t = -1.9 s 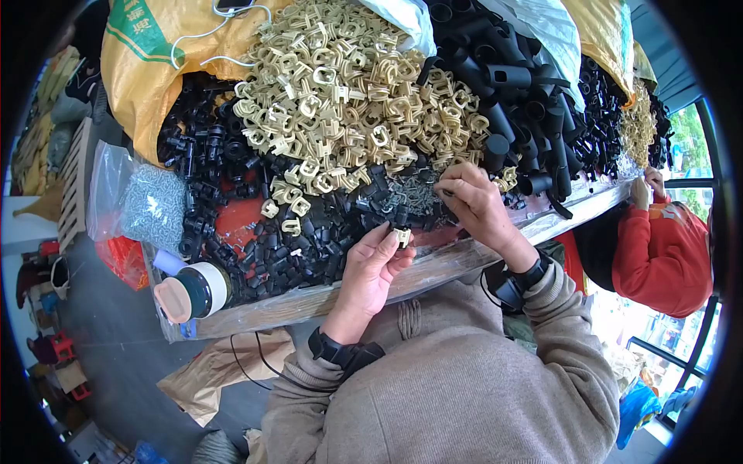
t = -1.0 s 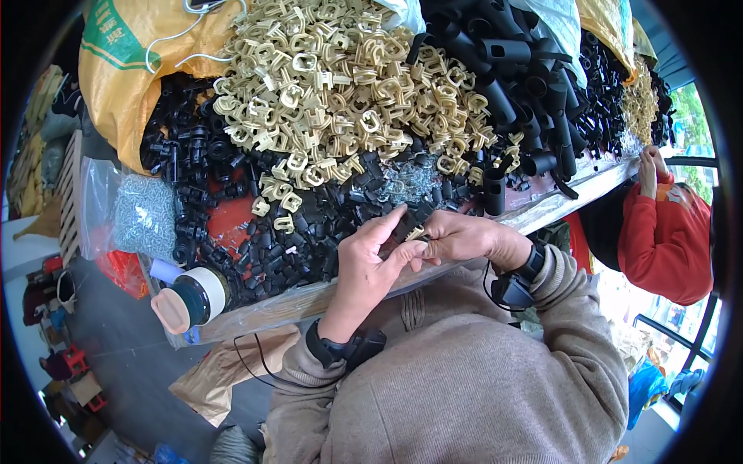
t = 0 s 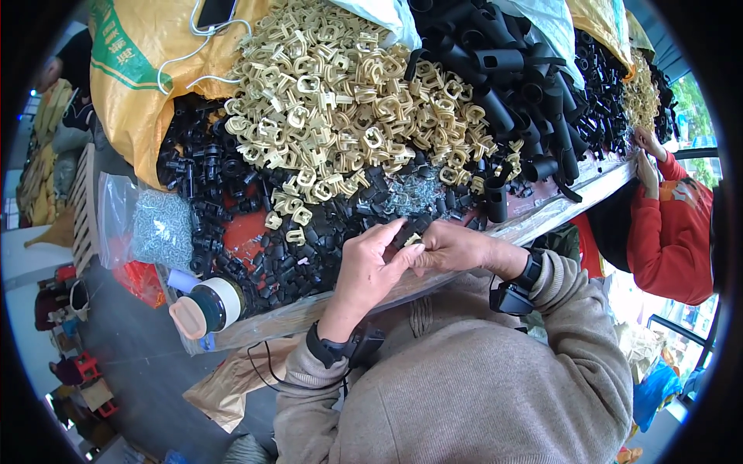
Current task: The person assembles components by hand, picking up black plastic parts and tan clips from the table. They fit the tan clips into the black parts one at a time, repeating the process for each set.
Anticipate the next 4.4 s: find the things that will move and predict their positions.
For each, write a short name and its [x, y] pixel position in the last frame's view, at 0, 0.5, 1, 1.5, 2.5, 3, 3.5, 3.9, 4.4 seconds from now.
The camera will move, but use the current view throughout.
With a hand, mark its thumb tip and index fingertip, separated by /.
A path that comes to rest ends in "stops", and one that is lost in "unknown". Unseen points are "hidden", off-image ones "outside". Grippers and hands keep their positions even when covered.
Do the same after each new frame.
black plastic insert with tan clip: [411, 237] [419, 230] [424, 244] [428, 246] [405, 245] [409, 238] [429, 239] [432, 237] [424, 243]
black slotted plastic tube: [496, 201] [496, 201] [496, 201] [489, 201] [530, 189] [524, 191] [524, 191] [524, 191] [529, 185]
left hand: [420, 249]/[405, 221] [414, 245]/[423, 235] [419, 248]/[429, 236] [422, 257]/[427, 238] [396, 250]/[399, 230] [404, 247]/[402, 226] [427, 252]/[420, 228] [430, 252]/[426, 230] [421, 251]/[421, 231]
right hand: [409, 265]/[422, 272] [423, 259]/[419, 234] [435, 261]/[437, 238] [486, 212]/[499, 179] [516, 201]/[518, 183] [479, 231]/[469, 222] [442, 252]/[447, 246] [442, 249]/[450, 243] [530, 194]/[537, 170]

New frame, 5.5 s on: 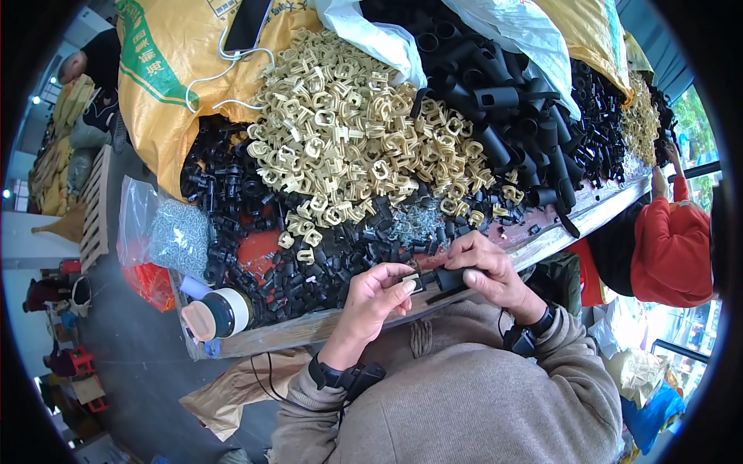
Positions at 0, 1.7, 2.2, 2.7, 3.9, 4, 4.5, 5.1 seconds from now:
black plastic insert with tan clip: [418, 281] [406, 281] [409, 293] [412, 309] hidden hidden hidden hidden
black slotted plastic tube: [454, 278] [432, 279] [435, 303] [436, 317] hidden hidden hidden hidden
left hand: [410, 283]/[413, 271] [404, 275]/[406, 261] [410, 288]/[409, 266] [376, 259]/[394, 249] [281, 236]/[266, 220] [281, 234]/[274, 223] [289, 210]/[277, 211] [330, 256]/[333, 239]
right hand: [457, 293]/[452, 267] [438, 303]/[422, 249] [459, 345]/[394, 288] [472, 338]/[397, 291] [552, 298]/[550, 304] [549, 313]/[553, 306] [515, 276]/[517, 268] [460, 233]/[463, 231]

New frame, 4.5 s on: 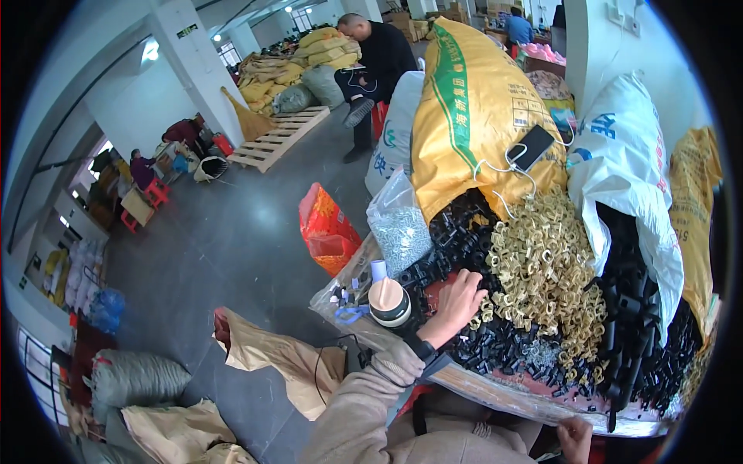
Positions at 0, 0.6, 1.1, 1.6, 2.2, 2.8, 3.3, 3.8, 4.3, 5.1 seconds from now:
black plastic insert: hidden hidden hidden [535, 356] [515, 360] [529, 358] [541, 356] stops
left hand: [486, 288]/[477, 283] [491, 332]/[497, 325] [507, 344]/[510, 345] [532, 345]/[538, 350] [515, 346]/[517, 356] [535, 360]/[535, 356] [547, 365]/[551, 355] [547, 361]/[550, 352] [542, 354]/[538, 345] [545, 355]/[539, 341]
right hand: [558, 431]/[563, 427] [549, 382]/[552, 381] [539, 383]/[545, 376] [540, 376]/[542, 375] [546, 381]/[551, 376] [553, 367]/[555, 364] [548, 361]/[548, 353] [551, 360]/[550, 351] [541, 368]/[543, 360] [549, 362]/[543, 368]

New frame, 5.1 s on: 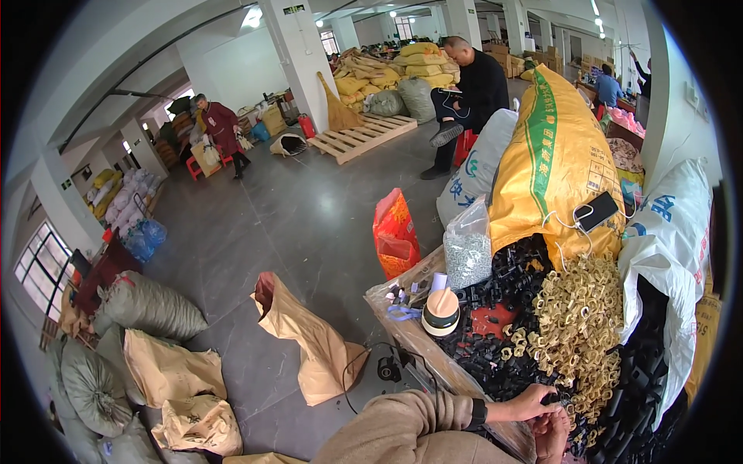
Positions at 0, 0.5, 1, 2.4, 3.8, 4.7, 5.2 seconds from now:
black plastic insert: [553, 399] [550, 403] [555, 406] [541, 407] [542, 417] [534, 420] [532, 423]
left hand: [557, 404]/[555, 390] [555, 409]/[550, 398] [557, 415]/[554, 400] [548, 418]/[541, 423] [539, 410]/[543, 416] [530, 422]/[530, 426] [529, 419]/[532, 425]
right hand: [558, 410]/[551, 414] [555, 416]/[552, 414] [560, 417]/[554, 423] [547, 424]/[550, 424] [542, 430]/[550, 428] [524, 434]/[531, 429] [526, 443]/[536, 432]

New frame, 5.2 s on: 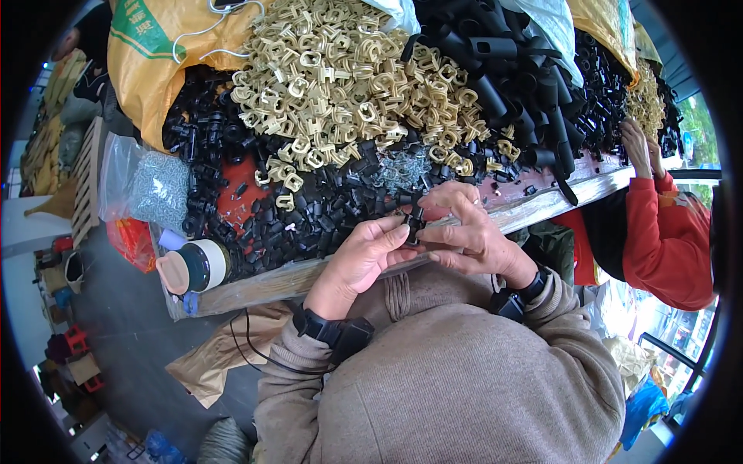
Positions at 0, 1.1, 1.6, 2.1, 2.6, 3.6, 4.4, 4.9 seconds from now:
black plastic insert: [413, 225] [333, 217] [336, 211] [362, 202] [378, 190] [371, 202] [391, 210] [395, 209]
small metal spring: hidden hidden hidden [405, 164] [397, 185] [397, 206] hidden hidden
left hand: [404, 225]/[418, 220] [318, 226]/[336, 218] [320, 222]/[340, 210] [351, 212]/[365, 202] [370, 201]/[384, 185] [362, 218]/[377, 195] [379, 219]/[389, 208] [385, 221]/[395, 210]
right hand: [435, 253]/[429, 235] [467, 172]/[465, 162] [400, 173]/[400, 166] [407, 167]/[411, 165] [401, 177]/[402, 177] [405, 202]/[405, 210] [408, 220]/[408, 214] [409, 225]/[417, 217]

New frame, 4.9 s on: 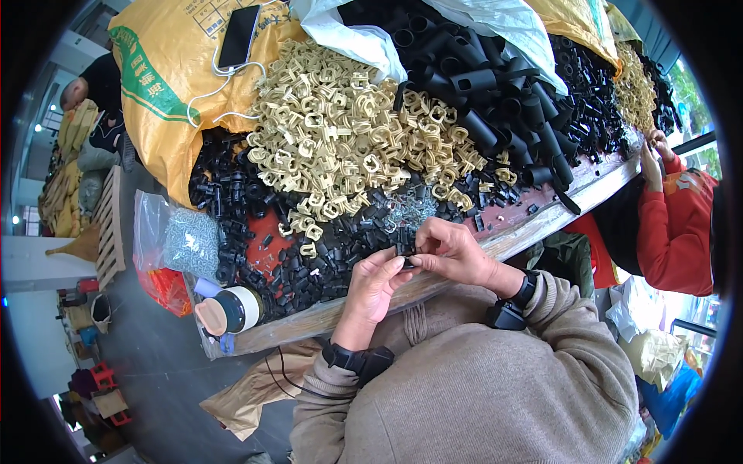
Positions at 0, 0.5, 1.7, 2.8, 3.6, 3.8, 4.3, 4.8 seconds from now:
left hand: [397, 259]/[406, 249] [395, 256]/[405, 247] [403, 259]/[410, 247] [401, 253]/[409, 249] [412, 256]/[417, 247] [415, 256]/[419, 246] [406, 253]/[417, 250] [409, 243]/[416, 239]
right hand: [419, 261]/[424, 253] [475, 211]/[477, 204] [428, 256]/[426, 255] [480, 223]/[487, 217] [434, 256]/[424, 242] [431, 260]/[425, 239] [475, 179]/[476, 163] [511, 134]/[510, 110]

